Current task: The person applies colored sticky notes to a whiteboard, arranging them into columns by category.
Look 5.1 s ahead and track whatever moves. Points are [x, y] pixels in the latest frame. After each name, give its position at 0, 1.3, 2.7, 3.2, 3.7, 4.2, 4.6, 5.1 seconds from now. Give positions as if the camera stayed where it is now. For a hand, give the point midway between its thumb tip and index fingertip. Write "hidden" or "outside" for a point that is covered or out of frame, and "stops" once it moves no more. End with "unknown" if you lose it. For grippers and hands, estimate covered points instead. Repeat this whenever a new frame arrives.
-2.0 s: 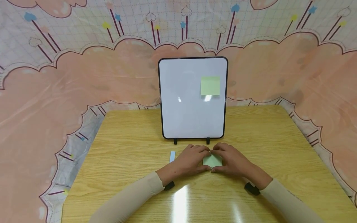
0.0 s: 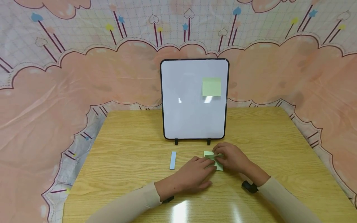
green square sticky note: [212, 154] [212, 152] [212, 148] [215, 143] [216, 138] [214, 134] [215, 129] [215, 125]
right hand: [211, 158] [212, 153] [211, 148] [213, 144] [215, 140] [215, 135] [215, 129] [216, 125]

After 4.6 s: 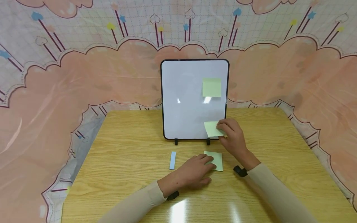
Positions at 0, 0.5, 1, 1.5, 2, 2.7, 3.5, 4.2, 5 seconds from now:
green square sticky note: [214, 129] [214, 124] [213, 119] [213, 116] [212, 115] [211, 112] stops
right hand: [215, 129] [215, 125] [215, 121] [215, 118] [213, 116] [212, 114] stops

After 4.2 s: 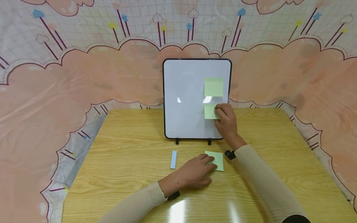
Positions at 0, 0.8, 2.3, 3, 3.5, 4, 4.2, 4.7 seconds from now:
left hand: [210, 172] [211, 174] [211, 174] [210, 154] [211, 135] [210, 123] [211, 121] [214, 119]

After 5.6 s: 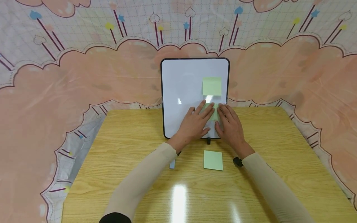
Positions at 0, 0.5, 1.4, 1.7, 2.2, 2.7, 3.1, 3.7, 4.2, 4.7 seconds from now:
left hand: [209, 119] [205, 119] [200, 120] [200, 121] [198, 124] [193, 128] [188, 133] [182, 141] [176, 145] [172, 149]
right hand: [214, 114] [214, 115] [214, 116] [214, 117] [213, 121] [211, 124] [206, 128] [199, 134] [191, 140] [183, 144]

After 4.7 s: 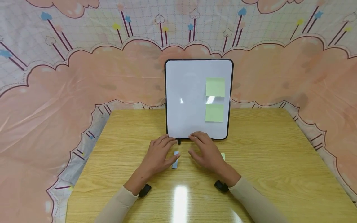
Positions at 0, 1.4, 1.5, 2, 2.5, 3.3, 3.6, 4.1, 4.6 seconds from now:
narrow blue sticky note: [176, 160] [176, 160] [176, 160] [175, 159] [174, 159] [175, 159] [175, 157] [175, 153] [174, 152]
left hand: [175, 148] [173, 160] [174, 160] [174, 160] [173, 160] [173, 159] [172, 159] [169, 162] [171, 164]
right hand: [186, 143] [175, 157] [175, 157] [176, 159] [171, 160] [170, 158] [170, 156] [172, 154] [172, 154]

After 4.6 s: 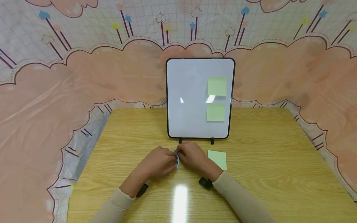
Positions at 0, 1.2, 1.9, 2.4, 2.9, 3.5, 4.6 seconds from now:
narrow blue sticky note: [176, 153] [178, 152] [177, 150] [177, 149] [177, 145] [178, 135] [186, 121]
right hand: [174, 154] [175, 153] [175, 151] [175, 150] [176, 146] [178, 136] [185, 121]

